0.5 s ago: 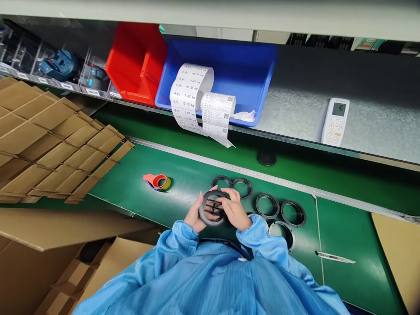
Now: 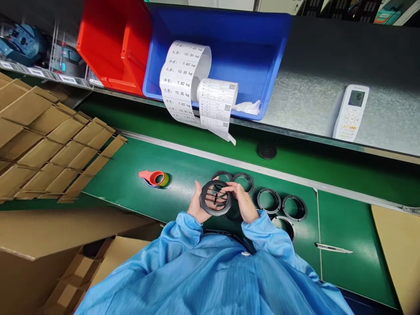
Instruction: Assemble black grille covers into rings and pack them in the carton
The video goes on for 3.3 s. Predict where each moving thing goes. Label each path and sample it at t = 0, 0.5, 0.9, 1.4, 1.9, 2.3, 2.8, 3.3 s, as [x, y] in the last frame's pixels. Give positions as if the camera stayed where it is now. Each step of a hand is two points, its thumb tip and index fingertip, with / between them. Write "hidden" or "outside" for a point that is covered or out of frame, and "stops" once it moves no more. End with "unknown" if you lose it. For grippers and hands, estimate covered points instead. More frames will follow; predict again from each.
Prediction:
black round grille cover: [216, 198] [218, 199] [217, 202] [215, 204] [210, 203] [213, 202] [211, 201] [212, 186]
left hand: [198, 182]/[218, 180] [205, 182]/[220, 180] [202, 187]/[219, 182] [199, 188]/[217, 185] [195, 189]/[216, 187] [199, 187]/[220, 193] [204, 189]/[217, 193] [206, 178]/[216, 179]
right hand: [239, 185]/[223, 190] [243, 186]/[226, 192] [240, 198]/[225, 194] [237, 202]/[222, 196] [229, 210]/[219, 193] [235, 205]/[223, 192] [212, 224]/[211, 199] [207, 196]/[208, 176]

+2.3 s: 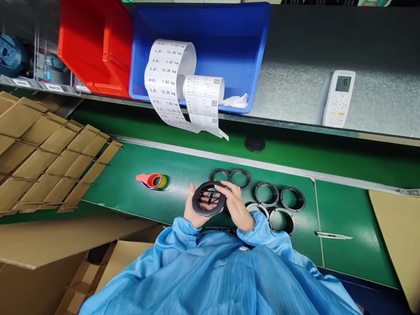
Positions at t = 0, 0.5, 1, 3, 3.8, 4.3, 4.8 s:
black round grille cover: [209, 199] [208, 199] [209, 185] [180, 174] stops
black round grille cover: [255, 144] [255, 144] [255, 144] hidden [184, 195] [200, 206] [203, 199]
left hand: [194, 185]/[215, 189] [200, 187]/[213, 190] [202, 176]/[212, 176] [164, 180]/[164, 188] [165, 183]/[187, 177] [177, 192]/[203, 185] [190, 186]/[211, 188]
right hand: [229, 199]/[217, 187] [209, 221]/[207, 196] [204, 194]/[204, 174] unknown

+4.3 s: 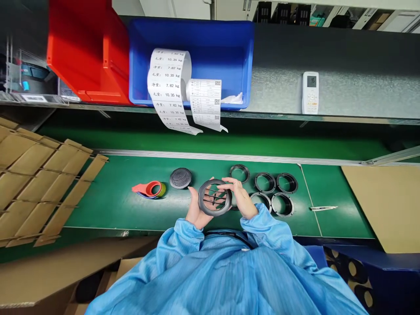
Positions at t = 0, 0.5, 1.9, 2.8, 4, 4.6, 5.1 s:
black round grille cover: [180, 178] [180, 178] [182, 179] outside outside outside outside
black round grille cover: [215, 197] [214, 192] [238, 174] outside outside stops
black plastic ring: [180, 181] [180, 181] [184, 182] outside outside outside outside
black plastic ring: [239, 173] [239, 173] [238, 177] outside outside stops
left hand: [191, 186]/[212, 179] [200, 182]/[218, 182] [179, 181]/[176, 188] outside outside outside outside
right hand: [236, 183]/[218, 188] [216, 208]/[214, 190] [231, 180]/[234, 165] outside outside outside outside

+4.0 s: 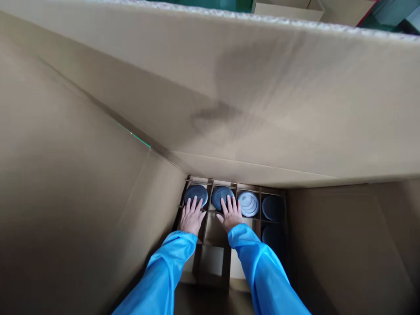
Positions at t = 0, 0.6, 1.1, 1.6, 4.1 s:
left hand: [201, 210]/[200, 198] [206, 225]/[202, 207] [208, 218]/[208, 204] [231, 244]/[231, 225] unknown
right hand: [216, 215]/[221, 200] [232, 267]/[233, 257] outside outside unknown

